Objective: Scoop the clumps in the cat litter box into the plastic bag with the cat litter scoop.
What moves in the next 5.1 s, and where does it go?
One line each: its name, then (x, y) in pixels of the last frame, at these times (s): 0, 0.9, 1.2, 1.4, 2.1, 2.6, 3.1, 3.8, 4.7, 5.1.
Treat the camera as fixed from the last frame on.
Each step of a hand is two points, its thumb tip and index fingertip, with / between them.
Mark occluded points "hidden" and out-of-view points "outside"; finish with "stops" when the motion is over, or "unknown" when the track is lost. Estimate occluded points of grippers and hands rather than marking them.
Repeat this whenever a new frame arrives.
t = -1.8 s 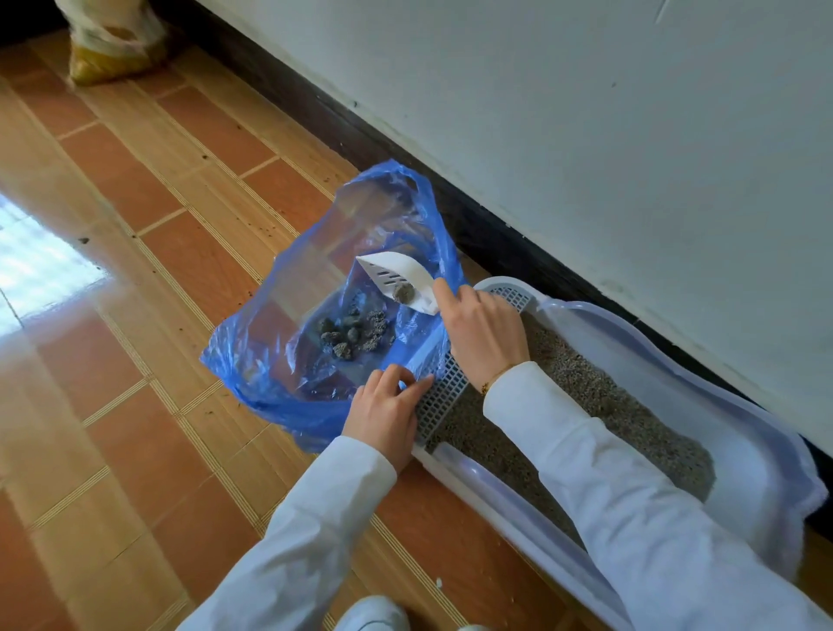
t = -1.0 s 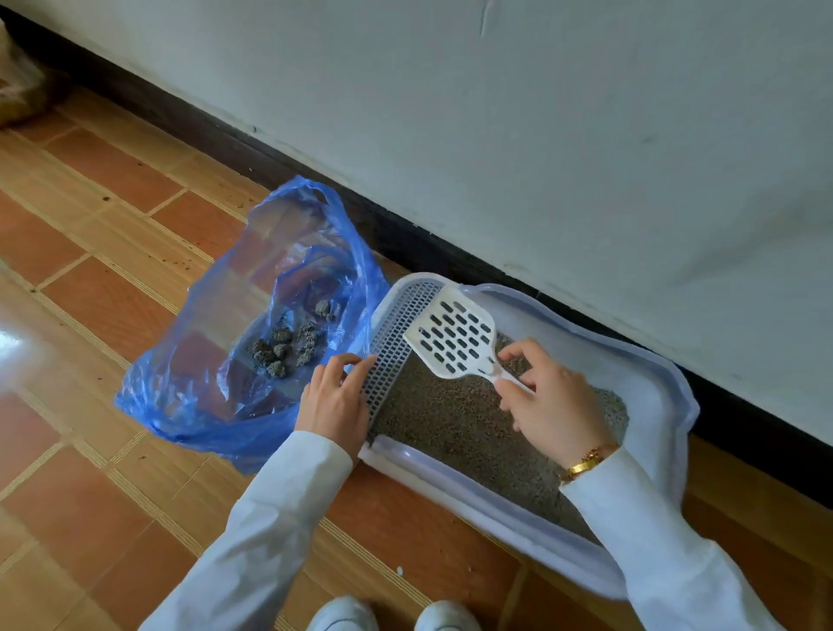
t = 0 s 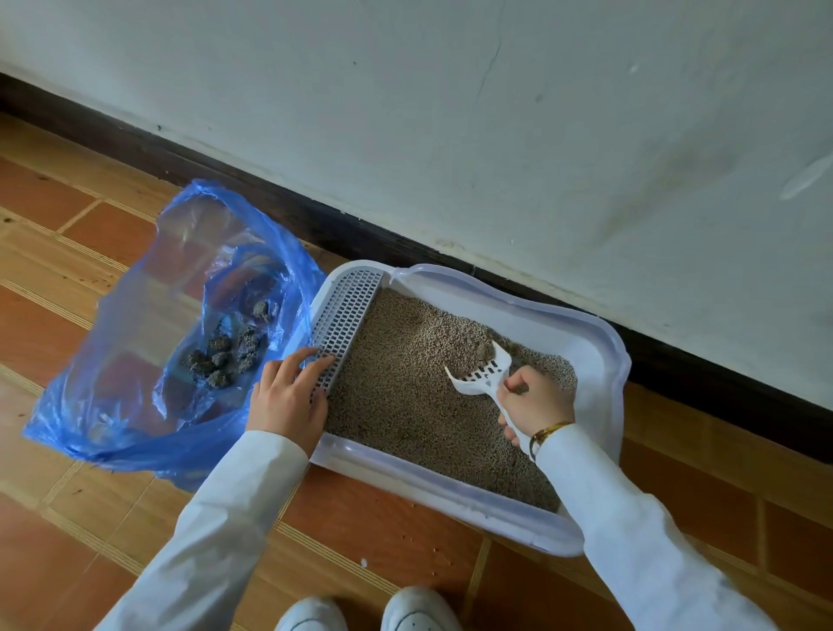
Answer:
white slotted litter scoop: (491, 383) (497, 369) (479, 359) (436, 339) (219, 297) (394, 316) (556, 418) (414, 436) (438, 406) (464, 369)
left hand: (313, 395)/(326, 365) (312, 397)/(326, 362) (310, 397)/(323, 365) (300, 399)/(305, 358) (278, 406)/(288, 373) (297, 397)/(299, 353) (319, 404)/(330, 371) (305, 410)/(316, 378) (292, 402)/(313, 371) (301, 399)/(320, 369)
right hand: (502, 387)/(504, 392) (517, 393)/(515, 390) (505, 381)/(502, 376) (466, 360)/(461, 351) (283, 299)/(266, 279) (441, 330)/(440, 329) (575, 415)/(585, 418) (430, 433)/(436, 438) (467, 412)/(468, 414) (494, 386)/(490, 387)

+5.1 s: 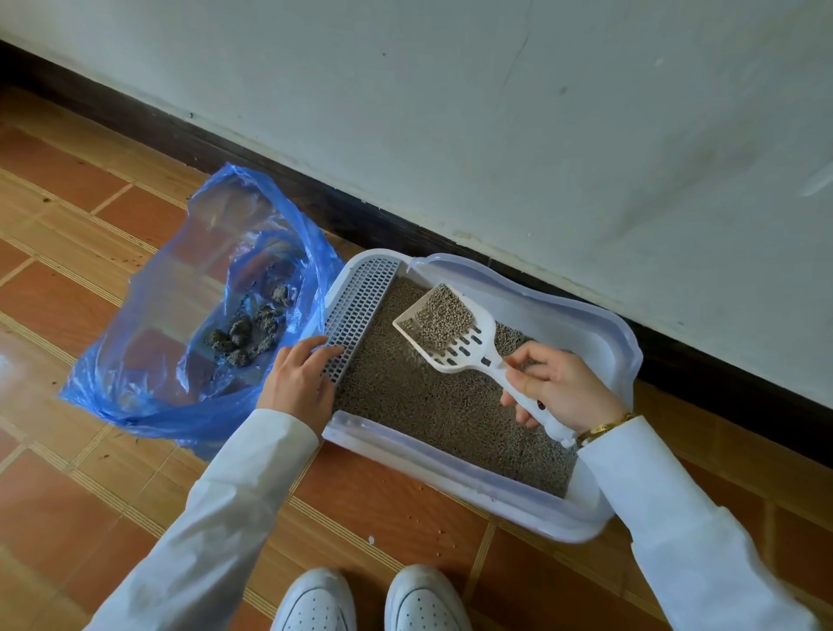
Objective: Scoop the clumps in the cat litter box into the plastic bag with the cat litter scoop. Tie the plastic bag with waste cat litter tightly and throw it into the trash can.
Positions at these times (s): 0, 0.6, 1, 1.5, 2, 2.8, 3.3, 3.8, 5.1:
white slotted litter scoop: (478, 353) (470, 336) (410, 308) (262, 267) (246, 258) (488, 388) (479, 428) (444, 403) (444, 403)
left hand: (318, 378)/(337, 350) (310, 381)/(331, 355) (297, 379)/(316, 351) (287, 378)/(305, 351) (288, 380)/(307, 352) (327, 375)/(340, 341) (327, 381)/(343, 352) (256, 371)/(269, 346) (95, 392)/(88, 382)
right hand: (506, 373)/(502, 374) (498, 356)/(495, 357) (445, 327)/(442, 328) (304, 278)/(306, 270) (307, 267)/(292, 250) (515, 406)/(513, 407) (511, 445)/(506, 433) (357, 259)/(356, 260) (219, 166)/(225, 166)

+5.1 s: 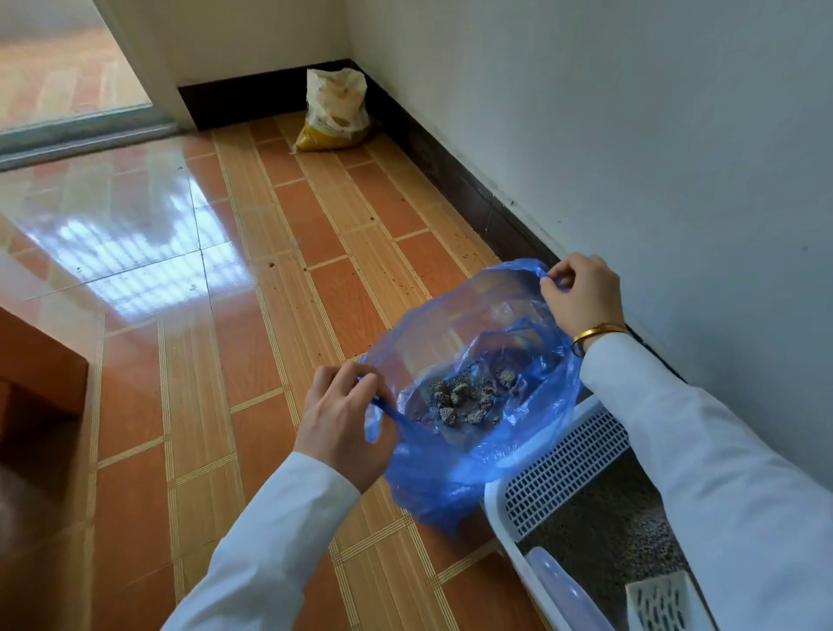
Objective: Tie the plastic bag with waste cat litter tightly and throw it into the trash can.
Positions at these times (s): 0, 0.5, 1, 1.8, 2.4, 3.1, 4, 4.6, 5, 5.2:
blue plastic bag: (469, 384) (489, 307) (494, 290) (457, 389) (463, 394) (465, 396) (461, 397) (463, 395) (473, 405) (468, 409)
left hand: (384, 417)/(387, 408) (484, 57)/(481, 87) (523, 4)/(534, 28) (513, 233)/(512, 244) (502, 228)/(531, 200) (487, 256)/(486, 285) (334, 331)/(347, 325) (381, 276)/(403, 277) (481, 291)/(493, 265) (483, 301)/(497, 259)
right hand: (549, 276)/(551, 277) (611, 32)/(603, 36) outside (501, 261)/(494, 215) (512, 235)/(502, 248) (516, 221)/(536, 223) (620, 347)/(602, 370) (597, 292)/(586, 307) (475, 315)/(481, 279) (457, 320)/(471, 282)

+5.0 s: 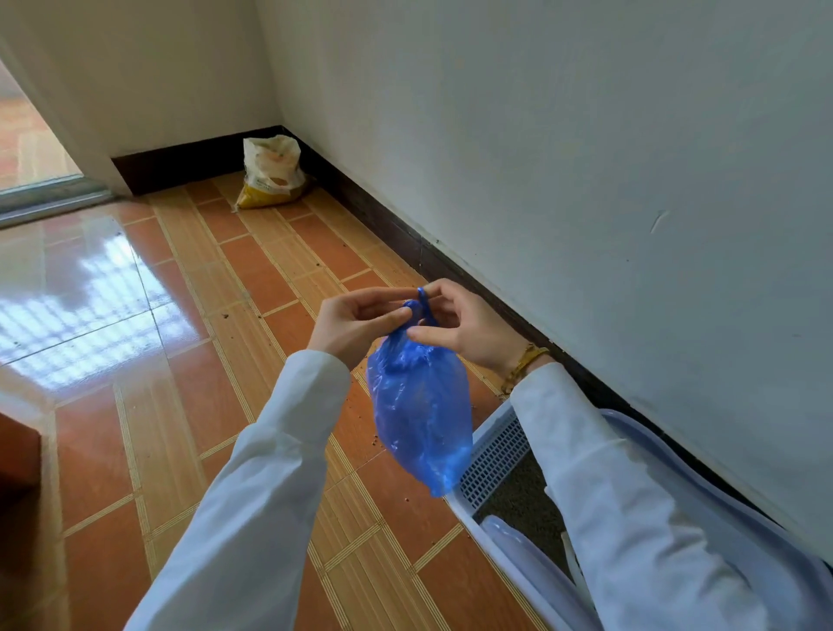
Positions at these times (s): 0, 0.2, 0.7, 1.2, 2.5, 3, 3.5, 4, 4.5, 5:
blue plastic bag: (420, 406) (418, 409) (417, 405) (396, 391) hidden hidden hidden hidden hidden outside
left hand: (410, 312)/(416, 293) (412, 320)/(418, 288) (408, 330)/(412, 315) (365, 320)/(357, 313) unknown
right hand: (409, 331)/(411, 304) (397, 336)/(403, 308) (417, 322)/(400, 321) (416, 326)/(410, 308) unknown

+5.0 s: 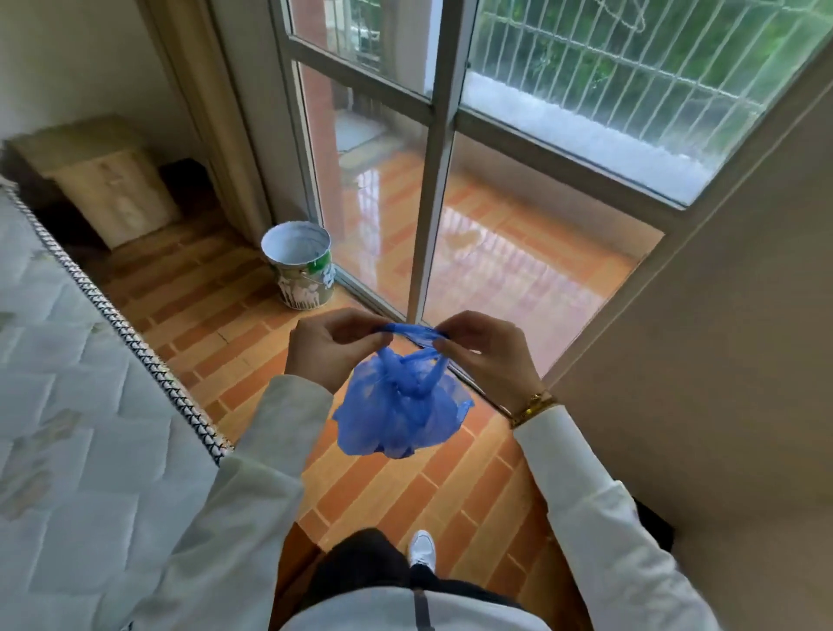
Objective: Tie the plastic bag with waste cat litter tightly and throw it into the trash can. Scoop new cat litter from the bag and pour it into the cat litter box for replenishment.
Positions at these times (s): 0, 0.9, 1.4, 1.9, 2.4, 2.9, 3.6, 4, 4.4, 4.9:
blue plastic bag: (401, 402) (329, 264) (300, 226) (292, 225) (296, 242) stops
left hand: (387, 341)/(388, 323) (303, 151)/(300, 138) (270, 114)/(267, 107) (260, 121)/(260, 111) (246, 117)/(242, 114) (244, 100)/(240, 94) (257, 96)/(256, 89) (267, 99)/(273, 92) (302, 116)/(314, 112) (321, 155)/(333, 153)
right hand: (439, 343)/(443, 334) (333, 146)/(332, 145) (292, 113)/(292, 111) (282, 118)/(279, 118) (282, 116)/(283, 116) (290, 97)/(289, 92) (303, 94)/(308, 89) (320, 118)/(331, 113) (334, 143)/(350, 140) (325, 192)/(343, 194)

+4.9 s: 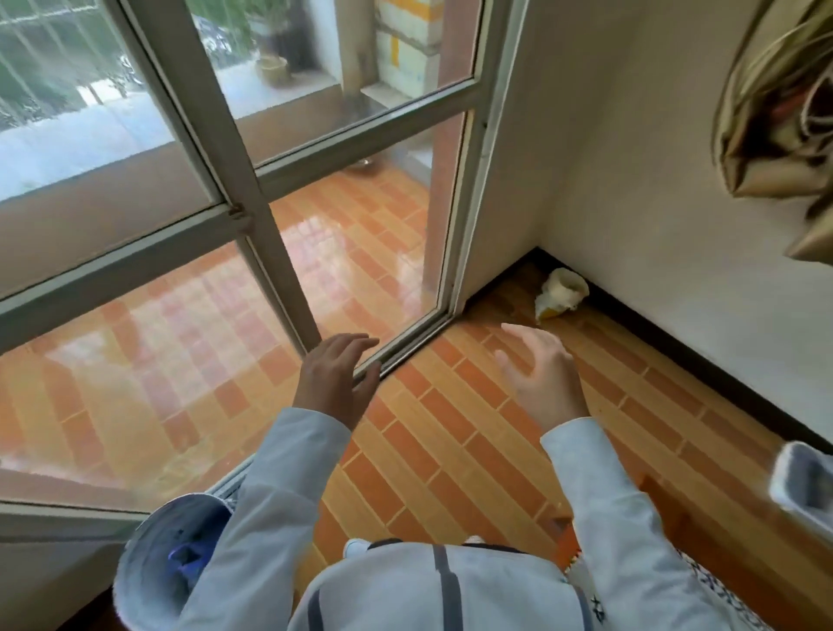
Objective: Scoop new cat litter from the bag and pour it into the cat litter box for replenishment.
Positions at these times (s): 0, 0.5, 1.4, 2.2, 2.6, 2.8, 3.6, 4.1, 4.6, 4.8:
white and yellow cat litter bag: (561, 294) (561, 294) (561, 294) (561, 294) (561, 294) (561, 294) (559, 291) (576, 249) (614, 211) (633, 216)
left hand: (375, 366)/(373, 346) (547, 353)/(546, 334) (611, 199)/(614, 192) (587, 196)/(586, 196) (562, 263)/(556, 266) (561, 278)/(550, 282) (547, 283)/(543, 287) (559, 241)/(558, 240) (594, 191)/(589, 195) (615, 187)/(604, 196)
right hand: (500, 351)/(501, 328) (682, 382)/(685, 360) (704, 224)/(708, 216) (646, 211)/(645, 211) (599, 267)/(602, 268) (584, 283)/(588, 282) (577, 283)/(578, 285) (598, 238)/(601, 240) (649, 196)/(652, 201) (676, 206)/(677, 215)

